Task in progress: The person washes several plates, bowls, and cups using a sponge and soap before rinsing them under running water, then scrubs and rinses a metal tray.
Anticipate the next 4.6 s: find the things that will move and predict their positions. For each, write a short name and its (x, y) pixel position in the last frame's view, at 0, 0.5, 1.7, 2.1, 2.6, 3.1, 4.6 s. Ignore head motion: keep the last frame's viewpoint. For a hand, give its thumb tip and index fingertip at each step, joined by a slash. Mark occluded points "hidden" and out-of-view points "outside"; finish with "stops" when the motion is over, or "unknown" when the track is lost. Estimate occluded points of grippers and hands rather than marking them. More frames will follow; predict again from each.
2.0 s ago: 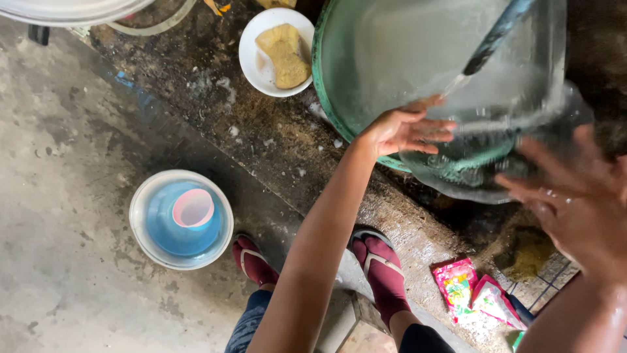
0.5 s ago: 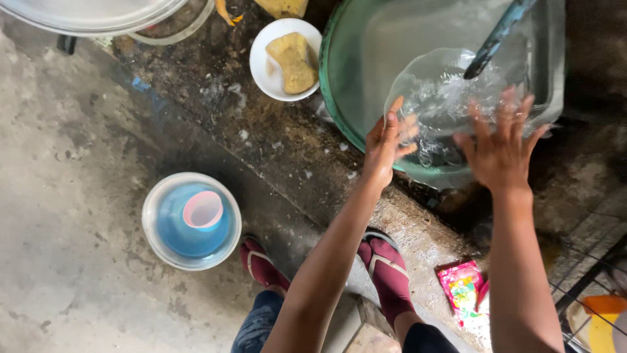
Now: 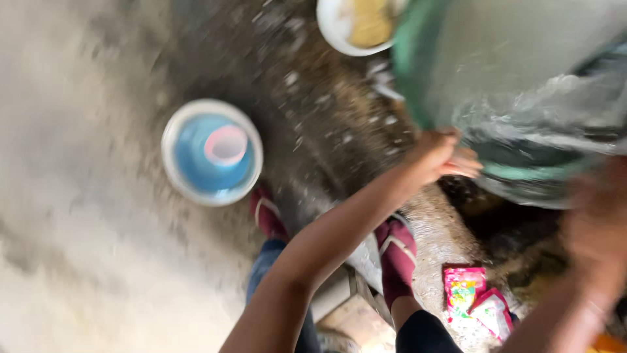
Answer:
clear glass plate: (544, 147) (374, 147) (219, 157) (255, 152) stops
rectangular metal tray: (539, 54) (539, 54) (539, 54) (571, 73) (589, 101) (546, 205) (456, 108)
left hand: (461, 133)/(464, 133) (337, 165)/(343, 147) (234, 191)/(236, 189) (233, 179)/(226, 188) (338, 125)/(338, 99) (468, 159)/(467, 170) (381, 144)/(383, 125)
right hand: (547, 184)/(563, 164) (428, 175)/(448, 130) (388, 152)/(392, 126) (551, 133)/(554, 133) (617, 159)/(594, 157) outside/(615, 222) (393, 79)/(384, 60)

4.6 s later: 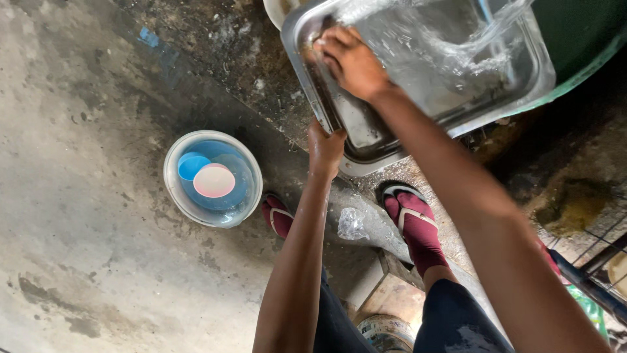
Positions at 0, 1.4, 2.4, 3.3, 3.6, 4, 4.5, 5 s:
rectangular metal tray: (421, 64) (310, 71) (430, 124) (487, 52) (437, 15) (442, 15) (427, 11) (431, 9)
steel wool scourer: hidden hidden (544, 251) (522, 257) (494, 79) (362, 20) (377, 72) (396, 27)
left hand: (343, 132)/(339, 113) (288, 130)/(241, 91) (349, 159)/(351, 150) (384, 96)/(368, 75) (358, 72)/(327, 35) (356, 87)/(333, 57) (352, 80)/(333, 50) (352, 79)/(334, 48)
right hand: (330, 66)/(313, 52) (471, 253)/(496, 243) (537, 242)/(569, 257) (514, 261)/(527, 266) (488, 96)/(498, 79) (367, 55)/(356, 48) (392, 69)/(389, 79) (405, 34)/(388, 42)

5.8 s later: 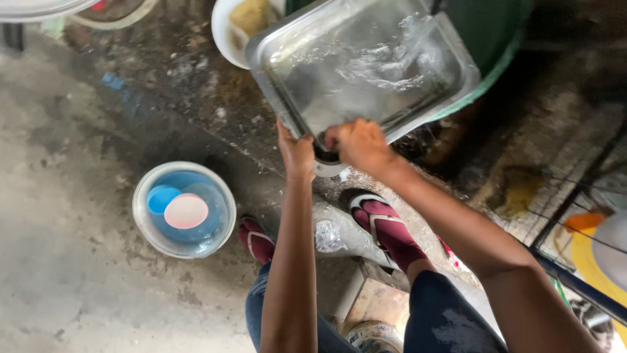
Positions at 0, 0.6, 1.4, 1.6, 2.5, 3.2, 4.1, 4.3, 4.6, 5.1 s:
rectangular metal tray: (362, 71) (364, 85) (356, 80) (364, 79) (378, 79) (373, 76) (358, 85) (358, 86) (351, 84) (360, 81)
steel wool scourer: (328, 145) (334, 149) (343, 155) (429, 101) (292, 76) (345, 36) (319, 53) (264, 74) (296, 127) (304, 125)
left hand: (312, 139)/(290, 110) (316, 142)/(294, 111) (315, 142)/(294, 117) (315, 143)/(291, 116) (317, 144)/(298, 115) (317, 145)/(293, 117) (304, 153)/(283, 126) (298, 153)/(281, 128) (296, 149)/(284, 122) (298, 143)/(282, 115)
right hand: (350, 138)/(341, 137) (435, 97)/(435, 96) (363, 152)/(359, 149) (430, 103)/(426, 93) (298, 78)/(285, 67) (339, 38)/(348, 31) (311, 53)/(310, 41) (260, 86)/(257, 65) (299, 139)/(286, 128) (299, 129)/(284, 118)

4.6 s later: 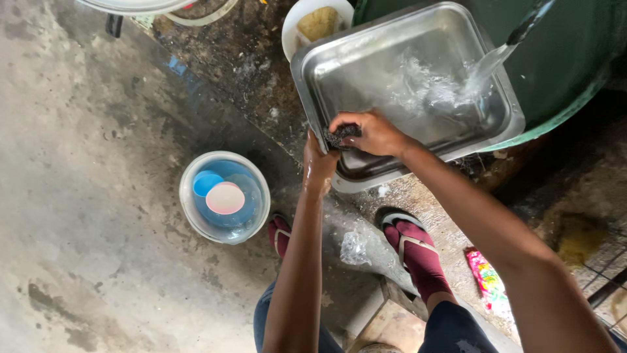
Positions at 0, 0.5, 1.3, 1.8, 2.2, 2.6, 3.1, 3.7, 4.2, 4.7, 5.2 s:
rectangular metal tray: (407, 95) (417, 93) (423, 90) (416, 89) (412, 84) (408, 90) (408, 90) (411, 90) (403, 88) (364, 53) (388, 38)
steel wool scourer: (344, 133) (352, 132) (337, 111) (350, 130) (354, 145) (363, 157) (363, 145) (354, 118) (349, 101) (427, 132) (362, 203)
left hand: (340, 154)/(332, 126) (343, 148)/(332, 119) (355, 154)/(339, 121) (352, 137)/(347, 121) (370, 161)/(342, 115) (307, 124)/(340, 123) (311, 125)/(338, 120) (351, 131)/(333, 116) (354, 141)/(330, 122) (337, 121)/(311, 79) (359, 97)/(320, 66)
right hand: (345, 145)/(334, 133) (346, 135)/(334, 123) (335, 110)/(319, 103) (355, 138)/(340, 139) (370, 151)/(348, 150) (366, 169)/(354, 157) (356, 156)/(351, 144) (350, 126)/(345, 118) (355, 108)/(345, 91) (432, 145)/(429, 126) (430, 128)/(435, 118)

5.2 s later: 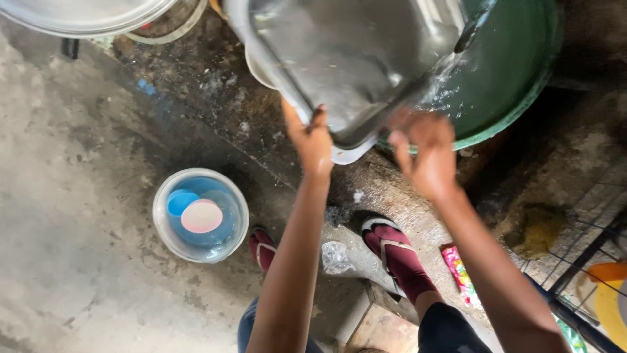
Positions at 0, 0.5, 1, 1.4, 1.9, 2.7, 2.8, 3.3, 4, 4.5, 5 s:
rectangular metal tray: (348, 54) (422, 39) (468, 38) (453, 32) (461, 42) (421, 40) (419, 37) (410, 41) (352, 37) (362, 38) (338, 51)
left hand: (325, 112)/(284, 83) (369, 86)/(355, 81) (392, 91)/(390, 99) (359, 69)/(362, 70) (366, 51)/(357, 49) (355, 65)/(330, 45) (357, 63)/(330, 42) (360, 61)/(335, 32) (341, 60)/(304, 26) (307, 92)/(287, 66) (310, 125)/(293, 103)
right hand: (395, 138)/(399, 128) (405, 96)/(432, 56) (393, 98)/(391, 86) (384, 119)/(396, 103) (385, 138)/(393, 124) (380, 119)/(392, 104) (377, 113)/(384, 98) (378, 122)/(378, 115) (368, 102)/(366, 90) (428, 85)/(426, 62) (431, 75)/(420, 78)

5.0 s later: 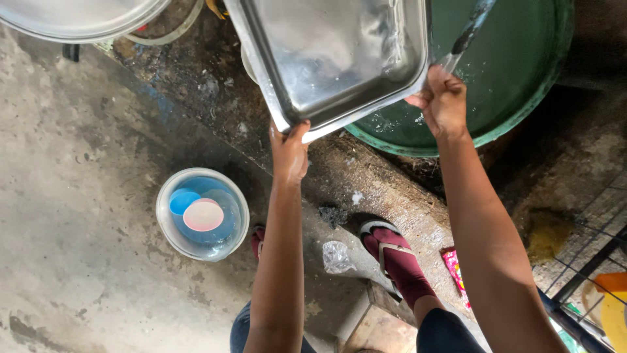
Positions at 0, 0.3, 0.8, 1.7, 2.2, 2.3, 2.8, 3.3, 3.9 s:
rectangular metal tray: (333, 49) (372, 45) (492, 49) (423, 47) (347, 38) (342, 38) (354, 35) (431, 40) (618, 108)
left hand: (307, 124)/(290, 102) (338, 116)/(333, 105) (400, 92)/(390, 88) (350, 62)/(350, 59) (339, 74)/(336, 69) (336, 72)/(335, 68) (339, 75)/(337, 67) (391, 85)/(395, 85) (347, 125)/(346, 106)
right hand: (430, 71)/(418, 75) (432, 87)/(444, 62) (518, 97)/(525, 71) (478, 70)/(485, 55) (385, 107)/(371, 83) (382, 110)/(364, 89) (378, 107)/(370, 95) (456, 104)/(454, 95) (580, 186)/outside

